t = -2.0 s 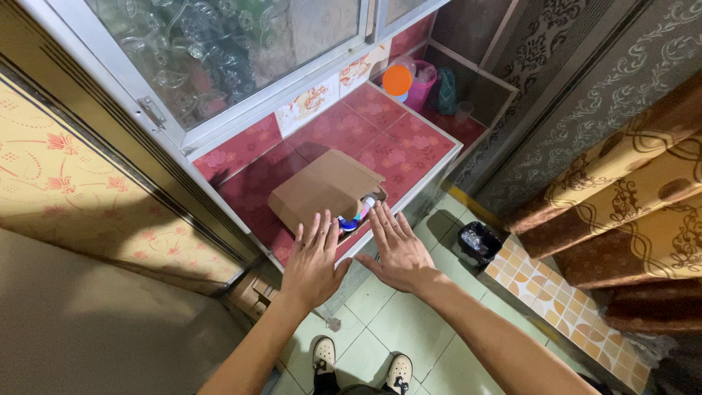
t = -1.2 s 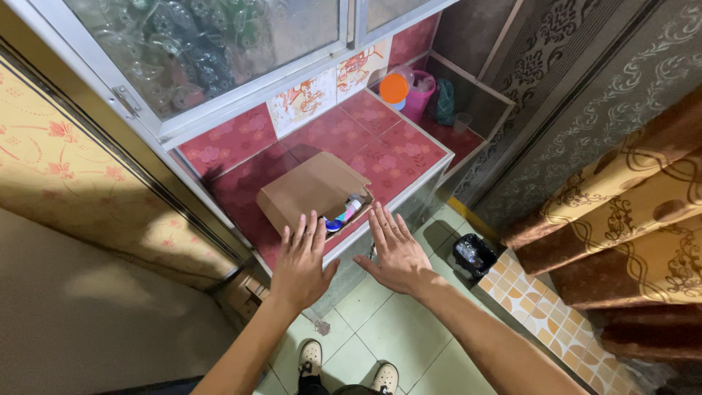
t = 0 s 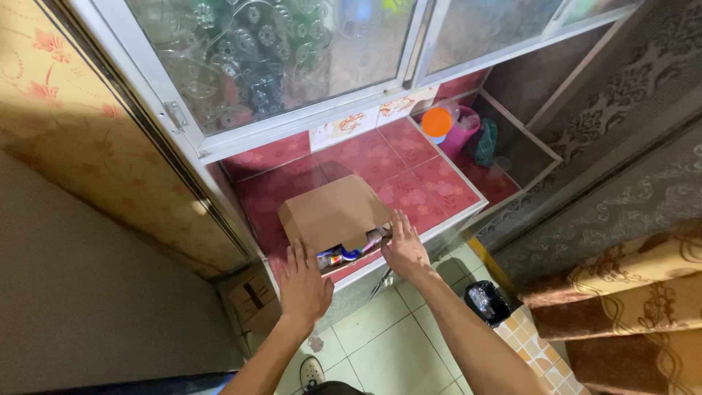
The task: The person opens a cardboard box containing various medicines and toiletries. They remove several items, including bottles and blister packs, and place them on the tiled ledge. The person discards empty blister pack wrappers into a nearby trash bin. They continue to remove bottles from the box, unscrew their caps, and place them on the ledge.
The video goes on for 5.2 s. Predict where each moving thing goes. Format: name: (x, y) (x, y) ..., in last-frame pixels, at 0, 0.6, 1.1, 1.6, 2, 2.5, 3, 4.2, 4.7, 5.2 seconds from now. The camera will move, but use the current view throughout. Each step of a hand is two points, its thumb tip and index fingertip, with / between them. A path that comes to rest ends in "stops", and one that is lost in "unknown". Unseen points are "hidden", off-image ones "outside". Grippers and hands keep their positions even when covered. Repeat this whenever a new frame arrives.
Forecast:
brown cardboard box: (335, 221) (334, 221) (334, 224) (333, 221) (331, 215) (327, 214) (321, 210) (330, 214) (329, 215) (326, 209)
left hand: (330, 279)/(304, 240) (327, 264)/(310, 227) (320, 248)/(302, 206) (320, 245)/(303, 201) (317, 248)/(304, 206) (323, 251)/(305, 213) (325, 254)/(301, 214) (331, 279)/(304, 245) (330, 272)/(304, 245) (322, 267)/(300, 239)
right hand: (384, 246)/(398, 210) (383, 232)/(394, 202) (373, 219)/(393, 180) (365, 207)/(388, 161) (354, 199)/(375, 154) (342, 195)/(356, 148) (319, 194)/(322, 150) (364, 273)/(392, 222) (362, 266)/(394, 226) (355, 257)/(388, 219)

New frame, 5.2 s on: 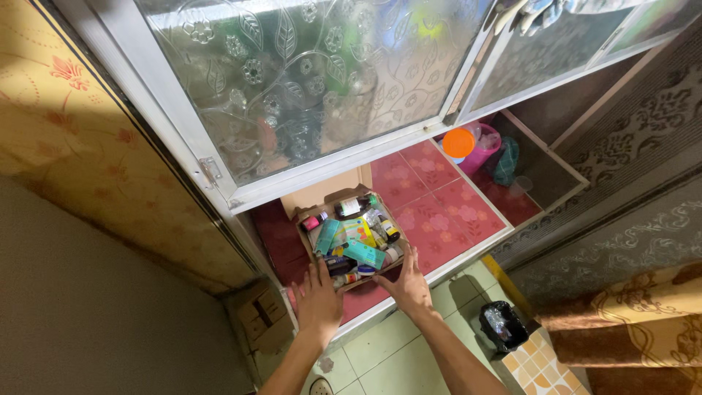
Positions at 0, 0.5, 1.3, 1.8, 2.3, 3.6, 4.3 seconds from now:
brown cardboard box: (348, 234) (338, 231) (364, 211) stops
brown medicine bottle with white label: (351, 206) (351, 206) (351, 206) (355, 199) (362, 202) (415, 258) (418, 254)
green bottle cap: (373, 200) (373, 200) (373, 200) (365, 195) (374, 193) (436, 250) (438, 248)
left hand: (342, 290)/(319, 261) (337, 291)/(314, 259) (343, 238)/(337, 214) (340, 204)/(342, 191) (354, 223)/(347, 200) (415, 286)/(416, 251) (414, 278)/(416, 248)
right hand: (374, 280)/(408, 242) (370, 281)/(406, 242) (357, 288)/(378, 253) (375, 277)/(389, 245) (395, 259)/(408, 236) (424, 271)/(424, 250) (420, 263)/(437, 244)

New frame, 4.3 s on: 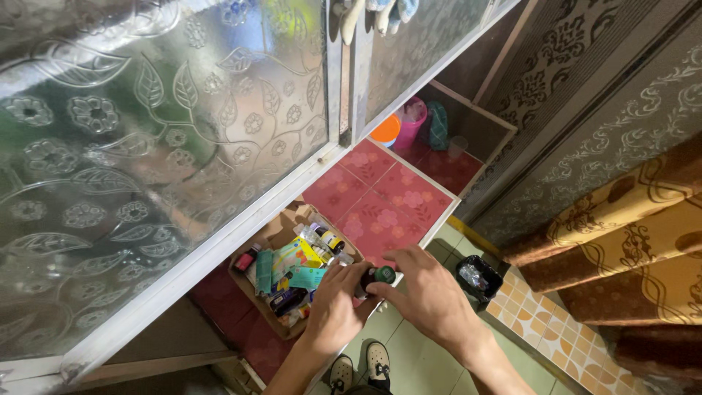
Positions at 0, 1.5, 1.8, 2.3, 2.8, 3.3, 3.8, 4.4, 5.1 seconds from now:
brown medicine bottle with white label: (370, 280) (365, 267) (374, 252) (379, 253) (372, 263) (368, 268) (363, 273) stops
green bottle cap: (385, 275) (400, 266) (406, 257) (417, 261) (398, 260) (391, 264) (385, 267) stops
left hand: (378, 295)/(370, 263) (374, 279)/(363, 250) (377, 263)/(372, 230) (381, 266)/(377, 230) (371, 277)/(365, 241) (366, 282)/(362, 246) (361, 289)/(357, 252) stops
right hand: (375, 287)/(387, 258) (398, 281)/(394, 255) (404, 273)/(417, 244) (411, 277)/(421, 255) (402, 276)/(400, 250) (395, 279)/(392, 252) (384, 286)/(392, 238) (383, 265)/(400, 265) (384, 282)/(388, 251)

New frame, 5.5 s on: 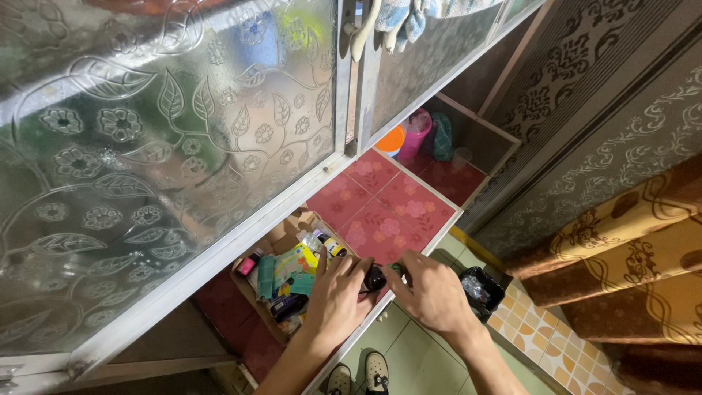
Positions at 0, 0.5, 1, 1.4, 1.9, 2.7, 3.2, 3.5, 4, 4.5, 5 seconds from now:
brown medicine bottle with white label: (373, 279) (366, 268) (369, 247) (345, 197) hidden hidden (319, 201) stops
green bottle cap: (396, 270) (372, 257) (370, 239) (347, 191) hidden hidden hidden hidden hidden (316, 191) (316, 191)
teal blister pack wrapper: (302, 283) (302, 283) (302, 283) (302, 283) (302, 283) (302, 283) (302, 283) (302, 283) (313, 253) (347, 274) (348, 288)
left hand: (368, 292)/(367, 257) (375, 281)/(365, 257) (375, 268)/(362, 236) (354, 253)/(329, 217) (346, 253)/(321, 223) (325, 249)/(297, 227) (292, 270)/(268, 256) (281, 282)/(264, 256) (316, 262)/(305, 245) (345, 290)/(325, 243) (348, 305)/(344, 268)
right hand: (386, 273)/(400, 267) (385, 276)/(387, 263) (369, 276)/(374, 241) (338, 218)/(350, 194) (324, 203)/(326, 198) (325, 213)/(328, 204) (343, 238)/(348, 223) (330, 265)/(332, 249) (339, 278)/(341, 266) (381, 277)/(375, 272) (376, 289)/(371, 286)

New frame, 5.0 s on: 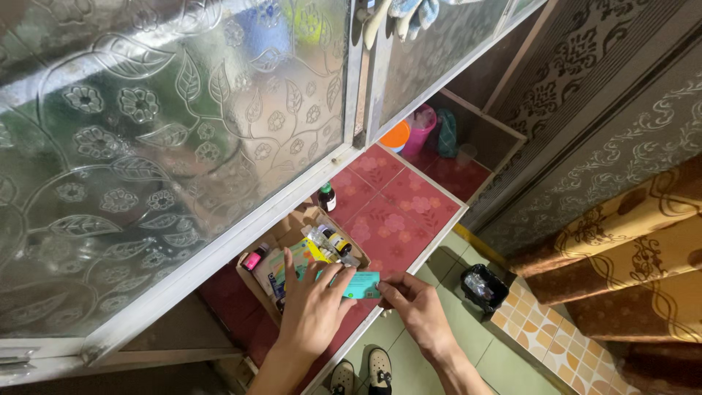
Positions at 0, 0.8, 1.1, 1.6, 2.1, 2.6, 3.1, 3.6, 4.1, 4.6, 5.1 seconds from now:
teal blister pack wrapper: (358, 285) (337, 281) (329, 279) (322, 281) (329, 273) (333, 274) (340, 281) (357, 289) (362, 290) (359, 304) (362, 305)
silver blister pack: hidden (375, 278) (374, 276) (383, 273) (385, 262) (380, 271) (379, 279) (380, 286) hidden hidden hidden
left hand: (355, 303)/(352, 266) (334, 295)/(327, 263) (325, 295)/(320, 264) (326, 296)/(317, 266) (330, 287)/(321, 259) (330, 287)/(324, 259) (344, 290)/(336, 264) (356, 303)/(352, 273) (365, 310)/(357, 276) (358, 308)/(350, 302) (361, 307)/(357, 299)
right hand: (383, 287)/(378, 285) (395, 280)/(392, 280) (403, 277)/(400, 277) (407, 292)/(411, 276) (418, 274)/(416, 271) (414, 276)/(410, 277) (402, 282)/(398, 283) (387, 290)/(384, 289) (385, 293)/(383, 288) (379, 304)/(381, 298) (386, 328)/(374, 308)

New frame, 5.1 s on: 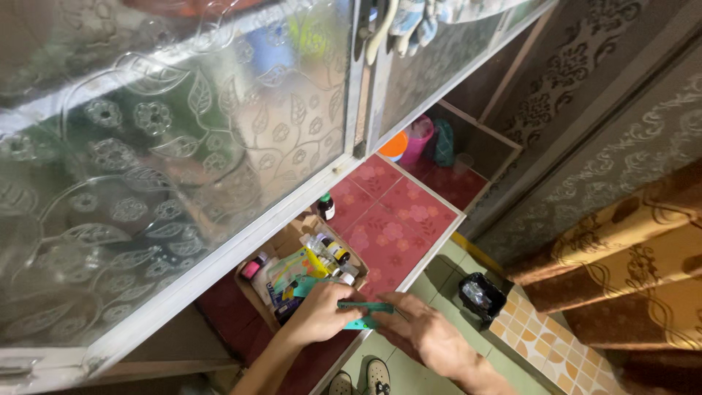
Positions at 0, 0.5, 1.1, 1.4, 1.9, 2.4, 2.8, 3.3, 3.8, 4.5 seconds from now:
teal blister pack wrapper: (363, 312) (418, 308) (549, 310) (540, 314) (500, 296) (481, 285) stops
small trash bin with black liner: (482, 297) (482, 297) (482, 297) (482, 297) (482, 297) (482, 297) (482, 297) (469, 292) (470, 284) (468, 285)
left hand: (362, 314)/(358, 306) (399, 309)/(408, 288) (483, 345)/(486, 298) (482, 348)/(486, 308) (471, 326)/(475, 300) (463, 320)/(465, 296) (460, 319)/(464, 295) (459, 316)/(463, 293) (456, 316)/(460, 292) (450, 311)/(454, 287)
right hand: (387, 335)/(374, 315) (422, 345)/(417, 319) (512, 344)/(522, 328) (510, 345)/(517, 335) (480, 322)/(485, 315) (464, 306)/(470, 297) (479, 304)/(476, 285) (481, 303)/(477, 291) (482, 303)/(480, 301) (456, 307)/(476, 299)

